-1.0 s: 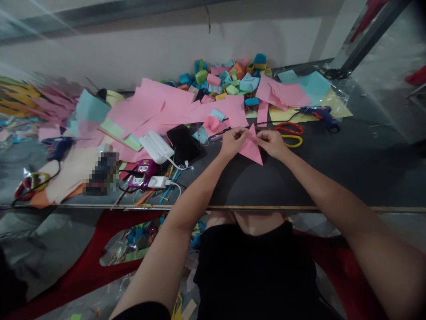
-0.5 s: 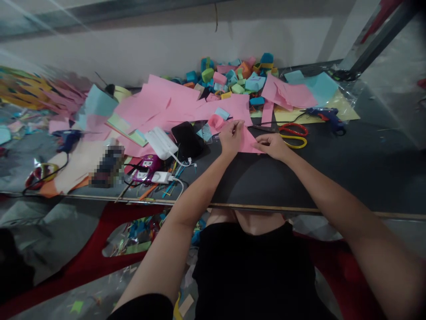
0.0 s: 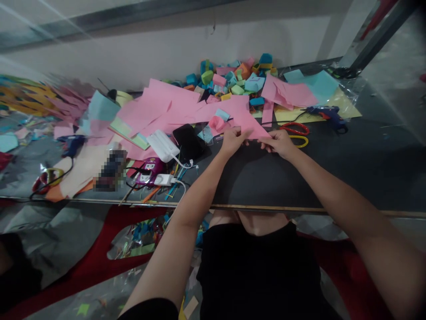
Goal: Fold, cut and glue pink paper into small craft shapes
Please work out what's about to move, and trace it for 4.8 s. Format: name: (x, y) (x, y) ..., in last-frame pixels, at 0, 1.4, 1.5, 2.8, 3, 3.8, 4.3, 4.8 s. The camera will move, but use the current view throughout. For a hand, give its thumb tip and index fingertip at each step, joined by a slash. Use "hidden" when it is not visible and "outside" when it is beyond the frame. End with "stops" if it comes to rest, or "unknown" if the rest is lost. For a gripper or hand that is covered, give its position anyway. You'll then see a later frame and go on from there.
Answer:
pink folded paper sheet: (250, 127) (257, 131) (258, 133) (260, 130) (258, 126) (265, 129) (264, 134) (263, 133)
right hand: (255, 138)/(259, 143) (267, 136)/(268, 135) (266, 138)/(268, 136) (277, 121)/(280, 114) (267, 125)/(264, 129) (265, 135)/(270, 121) (264, 139)/(263, 134) (263, 139)/(262, 134)

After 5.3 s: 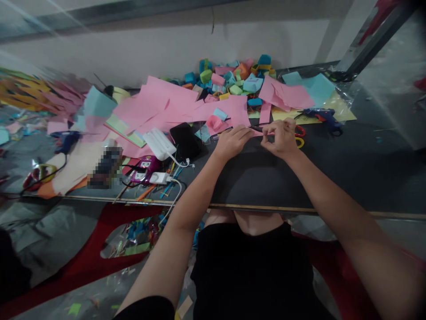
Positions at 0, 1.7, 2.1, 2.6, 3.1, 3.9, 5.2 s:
pink folded paper sheet: (258, 133) (253, 136) (254, 132) (260, 129) (260, 125) (256, 125) (258, 129)
scissors with red and yellow handles: (298, 136) hidden (314, 146) stops
left hand: (246, 135)/(253, 133) (246, 127)/(247, 125) (245, 126)/(246, 123) (260, 146)/(254, 118) unknown

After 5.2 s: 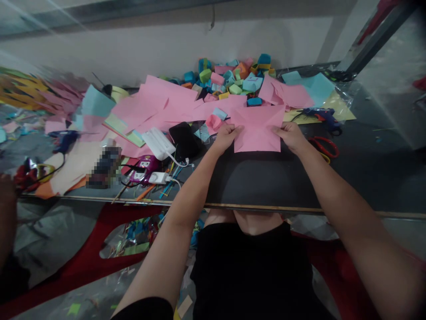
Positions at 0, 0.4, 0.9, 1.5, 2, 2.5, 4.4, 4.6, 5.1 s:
pink folded paper sheet: (258, 129) (257, 128) (256, 139) (256, 157) (259, 143) (259, 144) (253, 149) (253, 147) (246, 142)
right hand: (267, 129)/(271, 131) (267, 131)/(268, 130) (270, 135)/(268, 132) (252, 157)/(252, 156) (249, 145)/(253, 137) (257, 127)/(257, 134) (254, 132)/(260, 141) (251, 136)/(261, 146) (245, 152)/(253, 151)

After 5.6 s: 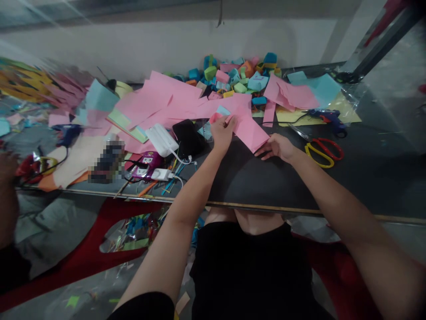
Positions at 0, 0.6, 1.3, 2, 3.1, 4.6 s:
pink folded paper sheet: (250, 132) (257, 123) (258, 122) (259, 119) (277, 116) (260, 147)
left hand: (235, 116)/(235, 121) (253, 122)/(250, 132) (258, 128)/(248, 140) (258, 131)/(247, 138) (268, 137)/(262, 144) (261, 129)/(252, 140)
right hand: (264, 142)/(257, 145) (254, 136)/(262, 140) (257, 131)/(261, 138) (256, 129)/(265, 140) (257, 130)/(262, 139) (257, 134)/(271, 149)

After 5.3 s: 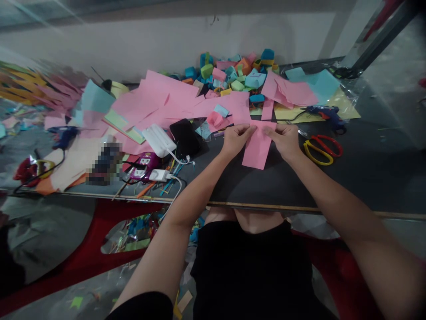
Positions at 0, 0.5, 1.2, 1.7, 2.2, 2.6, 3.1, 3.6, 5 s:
pink folded paper sheet: (258, 145) (256, 145) (254, 160) (245, 146) (243, 144) (256, 117) (252, 118) (259, 111) (254, 120)
left hand: (257, 125)/(249, 137) (252, 124)/(250, 132) (258, 135)/(258, 138) (241, 120)/(242, 125) (238, 117)/(239, 122) (242, 115)/(242, 120) (244, 121)/(243, 129) (249, 119)/(248, 130) (245, 118)/(241, 122)

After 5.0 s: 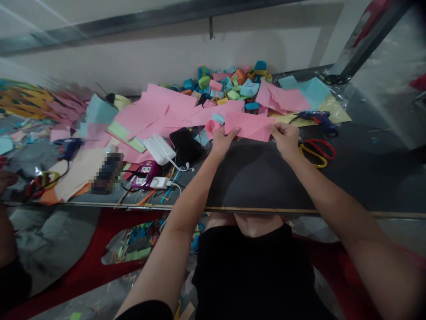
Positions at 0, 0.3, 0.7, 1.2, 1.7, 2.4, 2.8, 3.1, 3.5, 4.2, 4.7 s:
pink folded paper sheet: (249, 126) (249, 125) (251, 126) (250, 128) (249, 128) (250, 129) (252, 124) (254, 122) (259, 119) (253, 121) (256, 119)
left hand: (240, 125)/(238, 129) (241, 125)/(238, 130) (242, 126)/(238, 131) (238, 123)/(231, 133) (238, 122)/(229, 134) (238, 121)/(230, 130) (262, 137)/(257, 142) (261, 136)/(258, 142) (236, 121)/(235, 128) (239, 122)/(236, 132) (211, 114)/(217, 119)

